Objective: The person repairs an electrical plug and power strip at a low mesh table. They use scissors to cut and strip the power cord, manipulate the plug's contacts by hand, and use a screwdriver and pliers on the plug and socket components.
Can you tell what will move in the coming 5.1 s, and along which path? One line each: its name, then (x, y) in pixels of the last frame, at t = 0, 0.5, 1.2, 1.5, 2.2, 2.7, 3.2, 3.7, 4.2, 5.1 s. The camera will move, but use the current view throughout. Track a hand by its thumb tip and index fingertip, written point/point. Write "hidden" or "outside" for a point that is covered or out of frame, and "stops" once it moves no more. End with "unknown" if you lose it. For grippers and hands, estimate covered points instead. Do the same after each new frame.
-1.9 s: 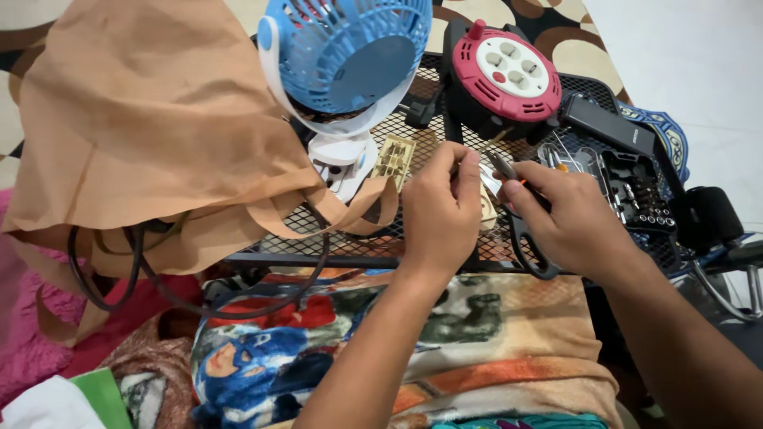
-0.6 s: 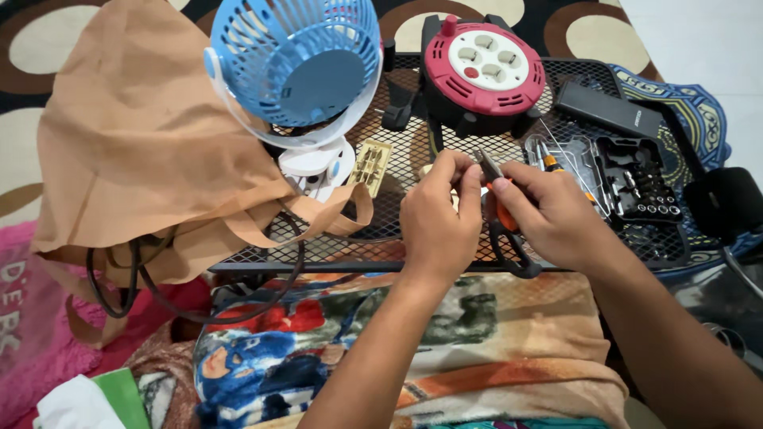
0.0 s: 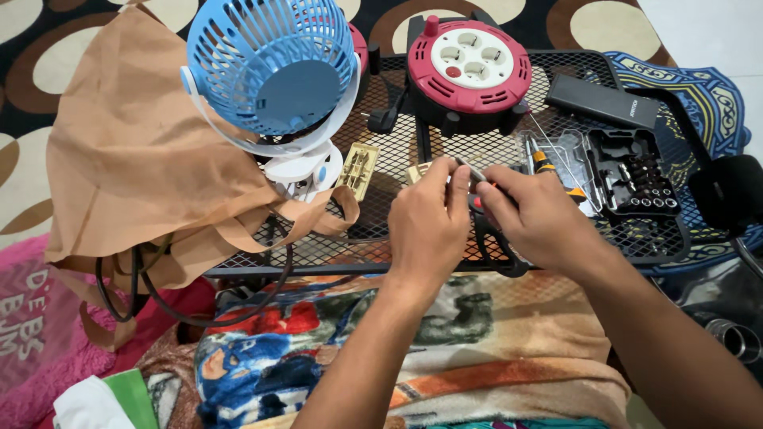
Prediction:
orange-handled pliers: (479, 185) (465, 191) (463, 183) (462, 178) (465, 180) (466, 178) (459, 161) (497, 168) stops
black-handled scissors: (483, 217) (483, 217) (483, 217) (483, 217) (483, 217) (483, 217) (483, 217) (478, 207) (488, 212) (491, 240)
thin olive wire: (461, 166) (444, 165) (442, 161) (442, 161) (445, 165) (435, 159) (422, 165) (416, 164) (422, 162) (427, 165)
left hand: (464, 170)/(462, 176) (442, 166)/(445, 175) (435, 162)/(443, 167) (437, 164)/(448, 167) (438, 168)/(444, 163) (430, 162)/(436, 162) (421, 170)/(423, 173) (413, 169)/(412, 170) (415, 175)/(429, 190) (423, 168)/(423, 164)
right hand: (483, 188)/(489, 197) (467, 183)/(468, 203) (463, 178)/(460, 183) (465, 178)/(462, 182) (470, 183)/(466, 193) (466, 184)/(469, 194) (457, 175)/(462, 146) (487, 233)/(493, 197) (508, 251)/(515, 173) (516, 281)/(499, 222)

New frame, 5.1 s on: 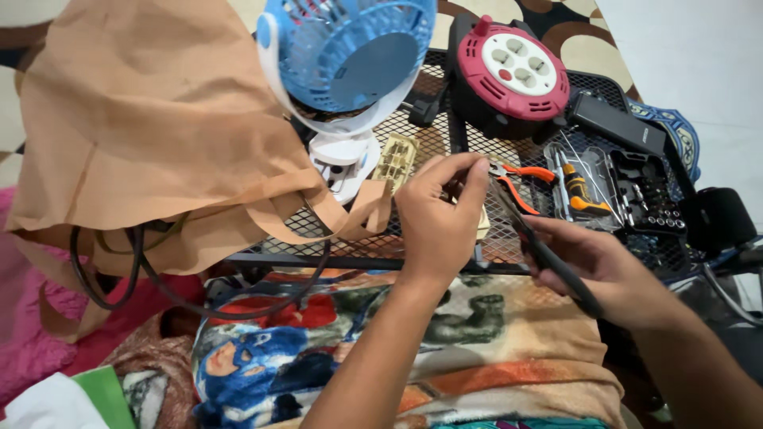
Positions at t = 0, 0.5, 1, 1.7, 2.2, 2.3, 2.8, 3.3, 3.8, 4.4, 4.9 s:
black-handled scissors: (534, 242) (544, 214) (541, 203) (524, 202) (518, 198) (519, 195) (518, 188) (524, 191) (518, 191) (515, 198) (505, 181)
thin olive wire: (486, 161) (530, 162) (525, 161) (513, 158) (506, 155) (505, 151) (506, 143) (511, 143) (514, 145) (468, 130) (473, 149)
left hand: (484, 163)/(479, 160) (530, 169)/(526, 157) (525, 169)/(520, 158) (512, 168)/(511, 156) (505, 165)/(502, 153) (503, 160)/(501, 148) (504, 151)/(502, 140) (511, 151)/(509, 143) (516, 155)/(511, 148) (461, 135)/(455, 131) (470, 150)/(466, 146)
right hand: (543, 283)/(524, 226) (558, 257)/(517, 205) (558, 239)/(505, 188) (515, 238)/(490, 196) (513, 231)/(487, 192) (513, 226)/(487, 184) (512, 221)/(488, 188) (519, 227)/(493, 184) (509, 226)/(492, 191) (502, 222)/(498, 181) (511, 198)/(508, 165)

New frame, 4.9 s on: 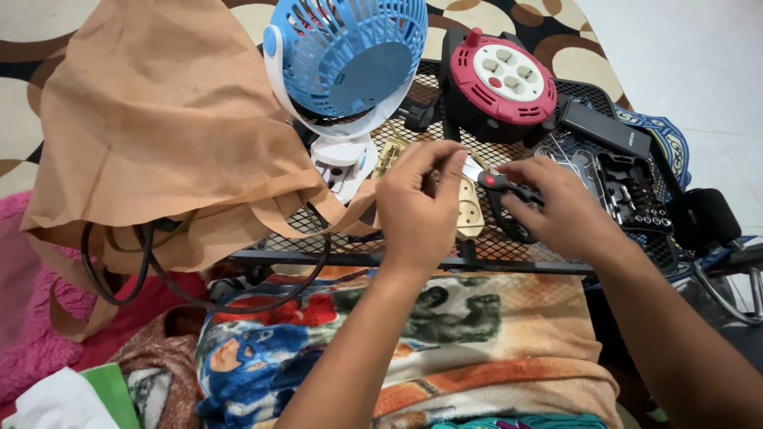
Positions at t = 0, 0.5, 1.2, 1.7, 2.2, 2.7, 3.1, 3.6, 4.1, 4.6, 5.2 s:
orange-handled pliers: (528, 175) (528, 175) (528, 175) (528, 175) (528, 175) (505, 184) (511, 180) (515, 165) (510, 179) (485, 197) (467, 178)
black-handled scissors: (498, 185) (491, 209) stops
thin olive wire: (465, 153) (499, 173) (500, 172) (489, 153) (478, 133) (460, 153) (453, 151) (457, 153) (456, 151) (451, 143) (463, 154)
left hand: (461, 153)/(458, 150) (498, 175)/(496, 169) (501, 180)/(493, 180) (495, 147)/(494, 141) (464, 137)/(457, 148) (449, 154)/(446, 157) (446, 157)/(449, 154) (451, 155)/(452, 157) (453, 154)/(452, 152) (448, 150)/(443, 152) (463, 157)/(455, 163)
right hand: (505, 201)/(501, 170) (507, 185)/(498, 187) (505, 187)/(511, 186) (546, 171)/(539, 187) (509, 189)/(507, 174) (508, 198)/(507, 192) (510, 192)/(517, 174) (501, 184)/(513, 158) (527, 179)/(510, 170) (504, 196)/(484, 191) (480, 174)/(479, 166)

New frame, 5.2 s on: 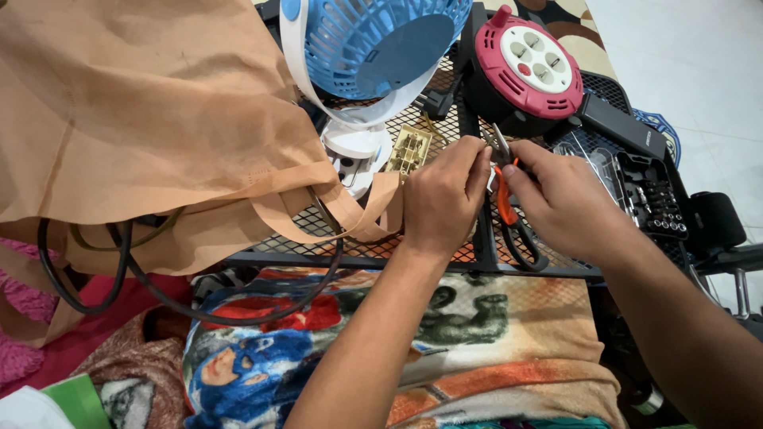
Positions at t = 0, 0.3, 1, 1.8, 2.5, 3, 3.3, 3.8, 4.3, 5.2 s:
orange-handled pliers: (504, 176) (508, 169) (518, 153) (509, 141) (574, 127) (524, 160) (535, 161) (564, 179) (540, 182) (565, 162)
thin olive wire: (490, 147) (492, 148) (505, 142) (494, 138) (485, 135) (485, 138) (493, 148) (483, 141) (499, 145) (540, 169)
left hand: (490, 150)/(480, 156) (490, 151)/(481, 156) (508, 142)/(504, 155) (500, 145)/(492, 163) (487, 154)/(484, 169) (483, 144)/(480, 160) (493, 153)/(491, 157) (484, 143)/(477, 148) (497, 147)/(490, 159) (536, 174)/(526, 166)
right hand: (506, 169)/(502, 159) (505, 163)/(508, 163) (510, 159)/(508, 161) (499, 151)/(497, 155) (567, 115)/(557, 124) (514, 169)/(512, 151) (519, 175)/(512, 143) (556, 172)/(546, 151) (521, 171)/(518, 151) (566, 139)/(548, 188)

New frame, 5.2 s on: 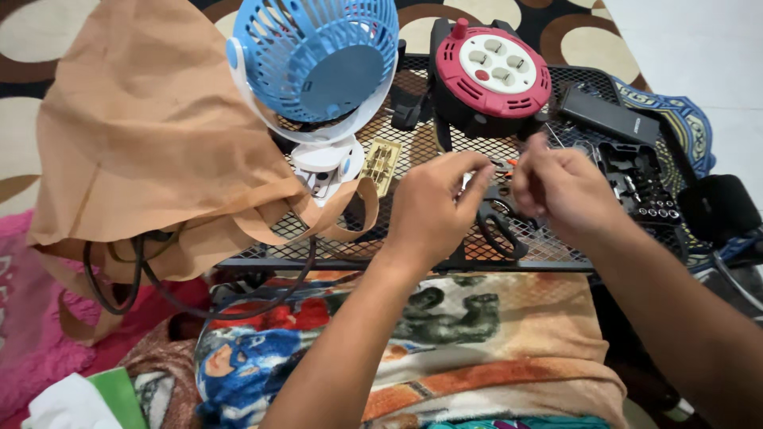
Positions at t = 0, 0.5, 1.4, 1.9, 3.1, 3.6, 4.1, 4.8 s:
thin olive wire: (497, 166) (498, 168) (467, 177) (478, 175) (463, 176) (469, 166) (475, 168) (476, 167)
left hand: (492, 170)/(486, 164) (494, 174)/(482, 172) (464, 180)/(463, 170) (475, 183)/(473, 176) (461, 181)/(458, 172) (467, 173)/(463, 166) stops
right hand: (529, 134)/(516, 182) (507, 170)/(511, 162) (476, 180)/(476, 175) (496, 166)/(499, 195) (464, 181)/(473, 176) (509, 157)/(510, 187) (482, 168)/(490, 176) (480, 171)/(489, 165)

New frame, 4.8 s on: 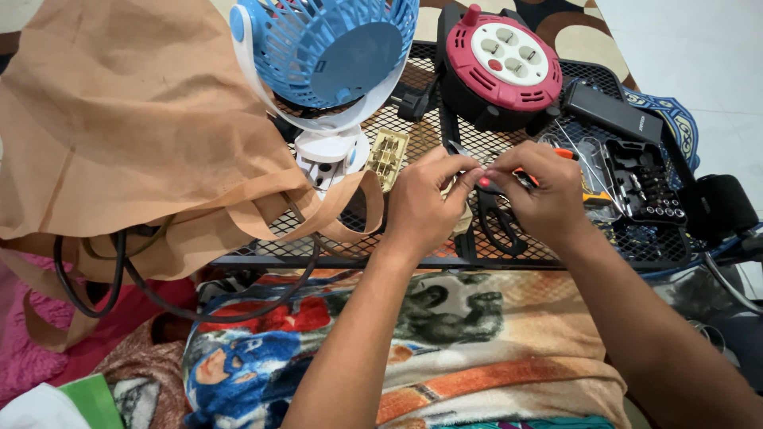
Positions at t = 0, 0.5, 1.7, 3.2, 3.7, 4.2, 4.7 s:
thin olive wire: (484, 168) (488, 169) (517, 166) (503, 164) (484, 160) (482, 173) (486, 174)
left hand: (482, 172)/(477, 164) (484, 172)/(481, 168) (512, 175)/(500, 171) (503, 172)/(496, 165) (481, 170)/(478, 157) (475, 184)/(477, 170) (480, 184)/(477, 173)
right hand: (487, 172)/(497, 166) (496, 179)/(507, 166) (515, 187)/(533, 164) (507, 166)/(514, 164) (522, 140)/(517, 171) (487, 182)/(493, 162) (497, 175)/(500, 173)

